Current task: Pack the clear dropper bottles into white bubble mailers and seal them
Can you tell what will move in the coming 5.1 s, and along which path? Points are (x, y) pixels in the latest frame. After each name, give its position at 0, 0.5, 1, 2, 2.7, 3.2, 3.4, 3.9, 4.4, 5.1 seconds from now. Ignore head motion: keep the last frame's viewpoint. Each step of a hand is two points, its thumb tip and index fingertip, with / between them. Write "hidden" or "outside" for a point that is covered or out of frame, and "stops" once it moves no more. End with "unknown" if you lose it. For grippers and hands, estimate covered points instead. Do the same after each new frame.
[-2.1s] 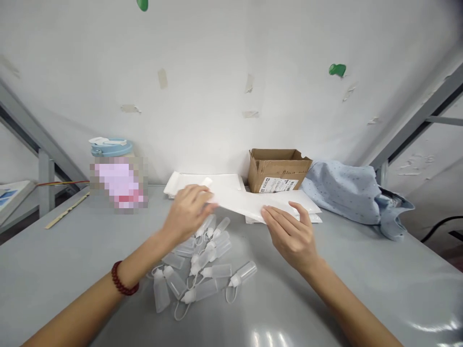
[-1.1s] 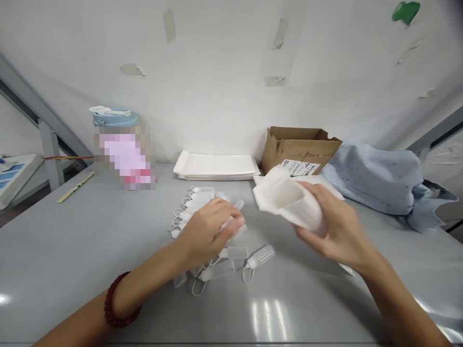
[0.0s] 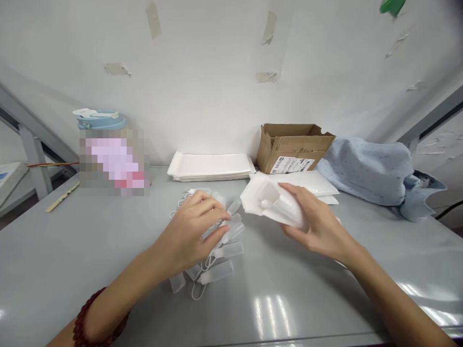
white bubble mailer: (289, 210) (280, 212) (279, 222) (294, 234) (286, 220) (287, 234) (290, 238) (303, 239) (302, 243) (303, 247)
clear dropper bottle: (229, 251) (230, 229) (224, 205) hidden hidden hidden hidden hidden hidden hidden
clear dropper bottle: (218, 273) (218, 273) (218, 273) hidden (228, 257) (232, 222) (230, 226) hidden hidden hidden
left hand: (228, 226)/(233, 224) (231, 232)/(230, 229) (226, 209)/(231, 206) (245, 236)/(248, 256) (232, 263)/(234, 252) (233, 223)/(236, 228) (228, 221)/(233, 228) (243, 231)/(246, 235) (254, 244)/(249, 257) (251, 254)/(244, 262)
right hand: (284, 223)/(275, 187) (277, 227)/(268, 191) (277, 236)/(261, 200) (267, 242)/(251, 211) (274, 230)/(263, 196) (266, 242)/(253, 205) (266, 246)/(250, 209) (263, 242)/(249, 210) (260, 255)/(244, 219) (255, 262)/(240, 225)

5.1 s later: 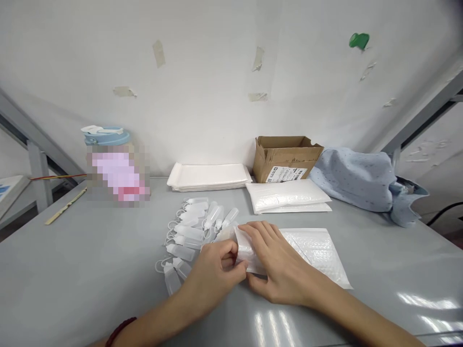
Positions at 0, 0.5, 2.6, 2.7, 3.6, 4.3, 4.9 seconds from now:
white bubble mailer: (297, 254) (302, 256) (297, 273) (294, 272) (296, 266) stops
left hand: (247, 262)/(241, 271) (246, 271)/(241, 255) (262, 298)/(260, 261) unknown
right hand: (252, 271)/(237, 234) (252, 274)/(236, 238) (259, 236)/(259, 247) (259, 236)/(259, 248) (263, 234)/(263, 242) (262, 254)/(264, 260) (252, 249)/(255, 248)

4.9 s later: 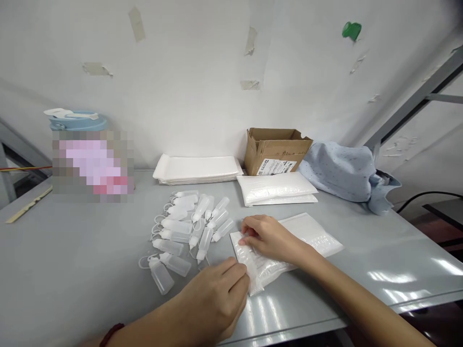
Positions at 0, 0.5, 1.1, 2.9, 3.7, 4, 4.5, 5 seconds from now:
white bubble mailer: (286, 251) (286, 250) (289, 240) (277, 184) stops
white bubble mailer: (198, 167) (198, 167) (198, 167) (198, 167) (198, 166) (197, 164) (244, 191) (253, 235)
left hand: (242, 285)/(245, 292) (249, 283)/(258, 269) (238, 256)/(245, 256) (256, 180)/(253, 181) (218, 175)/(215, 170) (216, 175)/(214, 166) (231, 201)/(246, 193) (196, 195)/(193, 170)
right hand: (242, 240)/(246, 238) (242, 238)/(244, 237) (261, 271)/(246, 254) (290, 189)/(279, 180) (269, 200)/(261, 187) (265, 203)/(256, 191) (302, 177)/(272, 178) (268, 216)/(262, 218)

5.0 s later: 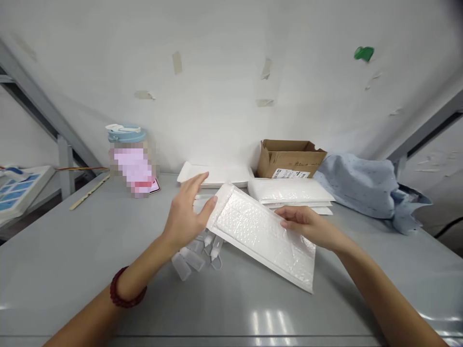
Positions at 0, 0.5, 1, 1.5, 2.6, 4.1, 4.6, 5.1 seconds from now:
white bubble mailer: (262, 236) (275, 250) (281, 250) (277, 236) (284, 247) (285, 251) (284, 254) (281, 229)
clear dropper bottle: hidden hidden hidden hidden (195, 229) (219, 250) hidden hidden
left hand: (214, 197)/(212, 176) (239, 226)/(245, 220) (246, 252)/(251, 249) (212, 214)/(210, 213) (189, 230)/(200, 229) (219, 259)/(219, 249) (238, 244)/(243, 238) (219, 265)/(234, 235)
right hand: (277, 222)/(272, 224) (241, 280)/(242, 219) (260, 270)/(246, 220) (270, 248)/(256, 214) (267, 265)/(244, 226) (263, 264)/(243, 226) (262, 272)/(240, 230) (277, 241)/(268, 201)

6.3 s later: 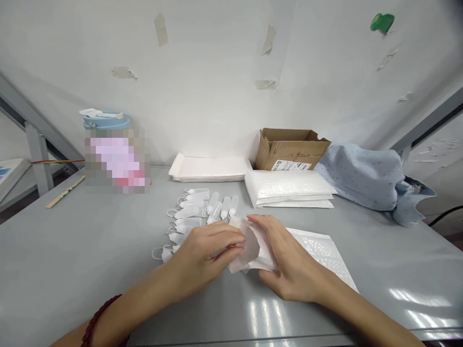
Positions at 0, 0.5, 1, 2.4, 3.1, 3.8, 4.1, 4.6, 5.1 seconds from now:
white bubble mailer: (291, 254) (292, 255) (300, 247) (295, 258) (293, 260) (290, 262) (290, 265) (286, 263) (287, 262)
clear dropper bottle: hidden hidden (239, 282) (237, 243) hidden hidden hidden hidden hidden
left hand: (241, 246)/(248, 250) (226, 240)/(239, 249) (238, 288)/(254, 263) (237, 250)/(240, 241) (242, 260)/(254, 268) (235, 256)/(243, 262) (239, 258)/(247, 271) (235, 241)/(237, 248) (229, 246)/(218, 259)
right hand: (265, 267)/(248, 219) (265, 264)/(247, 218) (268, 251)/(255, 207) (261, 231)/(251, 209) (261, 229)/(260, 245) (261, 227)/(259, 241) (258, 232)/(255, 245) (259, 231)/(254, 240) (248, 262)/(248, 257)

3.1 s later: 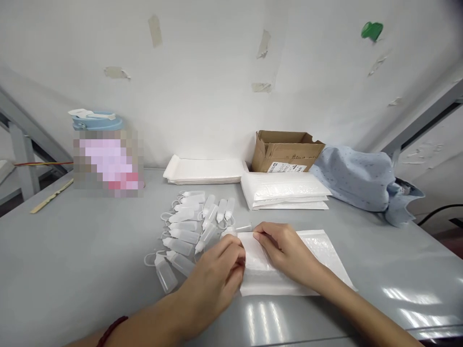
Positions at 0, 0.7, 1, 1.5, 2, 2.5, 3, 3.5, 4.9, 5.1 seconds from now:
white bubble mailer: (289, 263) (287, 266) (286, 269) (283, 266) (284, 266) (284, 264) (277, 273) (275, 271) (284, 256) (292, 254)
left hand: (238, 265)/(251, 273) (232, 260)/(239, 266) (235, 262)/(243, 276) (232, 245)/(233, 252) (225, 250)/(213, 264) (226, 254)/(215, 266) (224, 244)/(218, 257) (240, 248)/(235, 231) (228, 259)/(217, 272) (239, 255)/(230, 277)
right hand: (257, 232)/(257, 248) (257, 230)/(256, 244) (255, 235)/(252, 249) (255, 234)/(250, 244) (244, 266)/(244, 261) (244, 262)/(243, 246) (267, 236)/(269, 247) (263, 231)/(264, 242) (247, 260)/(246, 259) (245, 266)/(243, 255)

